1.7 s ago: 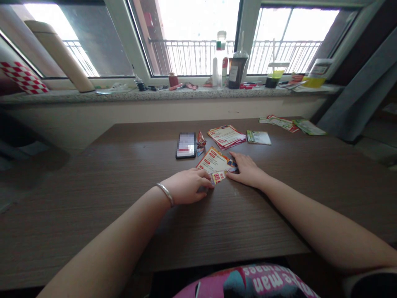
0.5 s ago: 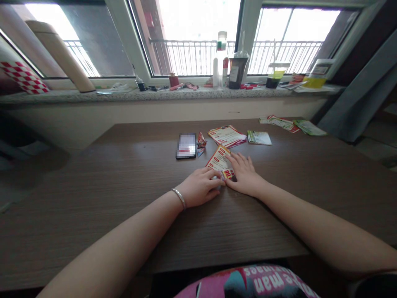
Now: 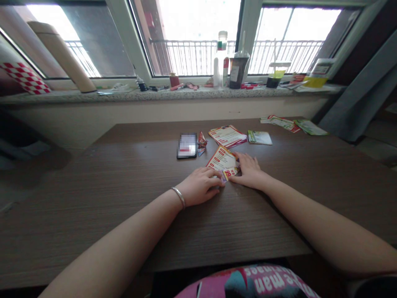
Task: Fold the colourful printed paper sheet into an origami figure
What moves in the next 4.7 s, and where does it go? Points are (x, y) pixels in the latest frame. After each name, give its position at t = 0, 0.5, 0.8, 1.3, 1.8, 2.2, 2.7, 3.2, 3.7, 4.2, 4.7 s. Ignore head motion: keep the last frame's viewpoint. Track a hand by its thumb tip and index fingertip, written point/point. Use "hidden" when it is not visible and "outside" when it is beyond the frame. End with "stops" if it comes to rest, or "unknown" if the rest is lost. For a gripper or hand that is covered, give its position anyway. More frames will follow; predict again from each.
colourful printed paper sheet: (223, 162) (224, 164) (225, 164) (227, 164) (228, 165) (229, 166) (231, 180) (225, 178) (218, 168) (220, 169) (225, 169)
left hand: (218, 191)/(224, 188) (218, 191)/(225, 188) (218, 191)/(226, 188) (218, 192)/(226, 189) (218, 192)/(225, 189) (218, 189)/(220, 190) (219, 189)/(216, 188) (217, 183)/(215, 180) (217, 185)/(214, 170) (217, 186)/(217, 168) (219, 181)/(217, 179)
right hand: (228, 177)/(233, 153) (233, 172)/(239, 150) (238, 169)/(243, 148) (245, 163)/(249, 147) (252, 161)/(250, 147) (251, 159)/(248, 147) (242, 160)/(237, 149) (234, 171)/(227, 172) (234, 176)/(224, 173) (233, 179)/(229, 179) (236, 178)/(239, 179)

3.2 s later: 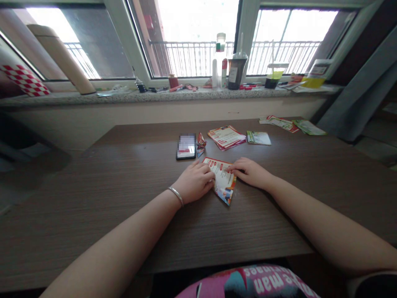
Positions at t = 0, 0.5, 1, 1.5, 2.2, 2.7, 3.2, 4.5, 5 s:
colourful printed paper sheet: (223, 178) (216, 169) (218, 170) (223, 170) (227, 166) (230, 166) (232, 166) (241, 160) (241, 160)
left hand: (215, 183)/(214, 181) (215, 186)/(212, 171) (215, 187)/(215, 169) (217, 181)/(215, 179) (218, 194)/(221, 173) (220, 207)/(225, 176) (221, 208)/(227, 178) (219, 201)/(225, 180) (219, 198)/(225, 181)
right hand: (232, 172)/(225, 172) (232, 176)/(222, 173) (230, 179)/(227, 180) (234, 179)/(237, 180) (232, 171)/(234, 172) (234, 166)/(235, 168) (237, 164)/(240, 167) (228, 173)/(229, 175) (227, 173)/(230, 174)

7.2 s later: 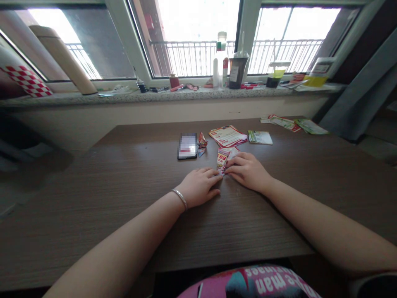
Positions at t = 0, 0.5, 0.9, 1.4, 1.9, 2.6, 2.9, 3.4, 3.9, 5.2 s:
colourful printed paper sheet: (225, 159) (227, 158) (228, 159) (228, 160) (229, 160) (230, 161) (230, 161) (222, 167) (223, 170) (225, 182)
left hand: (220, 192)/(224, 179) (221, 193)/(225, 177) (221, 193)/(225, 179) (221, 193)/(225, 180) (221, 193)/(223, 184) (220, 189)/(221, 186) (221, 188)/(222, 188) (220, 191)/(221, 171) (222, 194)/(222, 172) (219, 183)/(218, 172)
right hand: (229, 174)/(225, 174) (229, 177)/(226, 177) (232, 173)/(228, 174) (240, 166)/(237, 166) (245, 163)/(243, 164) (247, 160)/(246, 162) (242, 163)/(245, 163) (234, 171)/(235, 168) (230, 171)/(227, 162) (233, 178)/(225, 170)

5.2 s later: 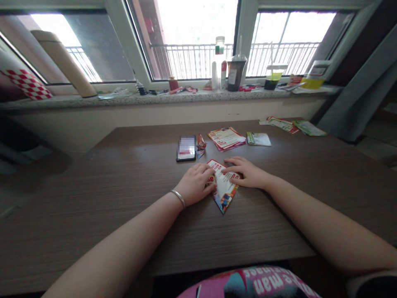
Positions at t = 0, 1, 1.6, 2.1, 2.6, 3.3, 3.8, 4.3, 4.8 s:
colourful printed paper sheet: (223, 184) (222, 179) (222, 177) (220, 177) (219, 177) (218, 176) (219, 174) (219, 168) (220, 167)
left hand: (216, 185)/(216, 174) (209, 173)/(213, 172) (215, 183)/(217, 184) (212, 185)/(214, 182) (201, 184)/(200, 182) (197, 178)/(192, 181) (198, 177)/(192, 180) (198, 175)/(193, 179) (205, 172)/(193, 179)
right hand: (231, 180)/(222, 172) (231, 176)/(223, 168) (232, 175)/(225, 169) (234, 180)/(224, 175) (237, 187)/(228, 175) (241, 177)/(235, 178) (244, 175)/(242, 179) (244, 174)/(244, 176) (234, 170)/(242, 174)

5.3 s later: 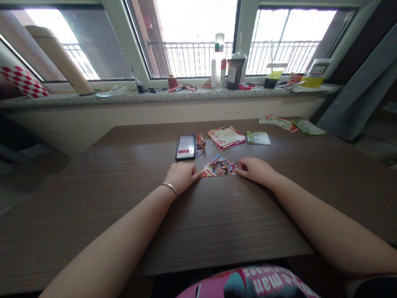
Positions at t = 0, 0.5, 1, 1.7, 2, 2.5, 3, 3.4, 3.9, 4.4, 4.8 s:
left hand: (204, 173)/(192, 177) (195, 175)/(189, 176) (200, 176)/(199, 175) (209, 187)/(214, 180) (210, 187)/(213, 187) (201, 187)/(212, 189) (217, 189)/(212, 187) (215, 179)/(209, 186) (213, 178)/(207, 183) (210, 176)/(204, 181) (208, 176)/(203, 181)
right hand: (234, 171)/(242, 172) (240, 169)/(241, 170) (240, 171)/(235, 171) (229, 185)/(226, 183) (229, 188)/(227, 187) (228, 183)/(228, 186) (226, 181)/(227, 183) (224, 181)/(225, 184) (224, 178)/(227, 181) (224, 177)/(229, 179) (223, 177)/(230, 179)

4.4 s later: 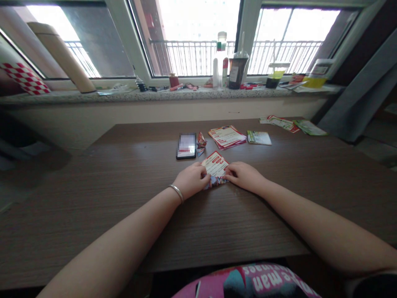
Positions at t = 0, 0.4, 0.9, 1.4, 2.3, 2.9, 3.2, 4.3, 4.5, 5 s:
left hand: (211, 176)/(205, 180) (209, 175)/(204, 180) (209, 175)/(204, 178) (208, 176)/(204, 179) (209, 179)/(214, 177) (208, 177)/(206, 179) (207, 176)/(204, 177) (207, 177)/(212, 172) (208, 177)/(212, 172) (210, 179)/(216, 172)
right hand: (224, 177)/(230, 179) (224, 176)/(230, 178) (224, 176)/(229, 177) (224, 176)/(230, 177) (227, 172)/(233, 174) (227, 174)/(225, 173) (227, 175)/(224, 172) (229, 174)/(228, 176) (229, 174)/(229, 176) (229, 173)/(226, 174)

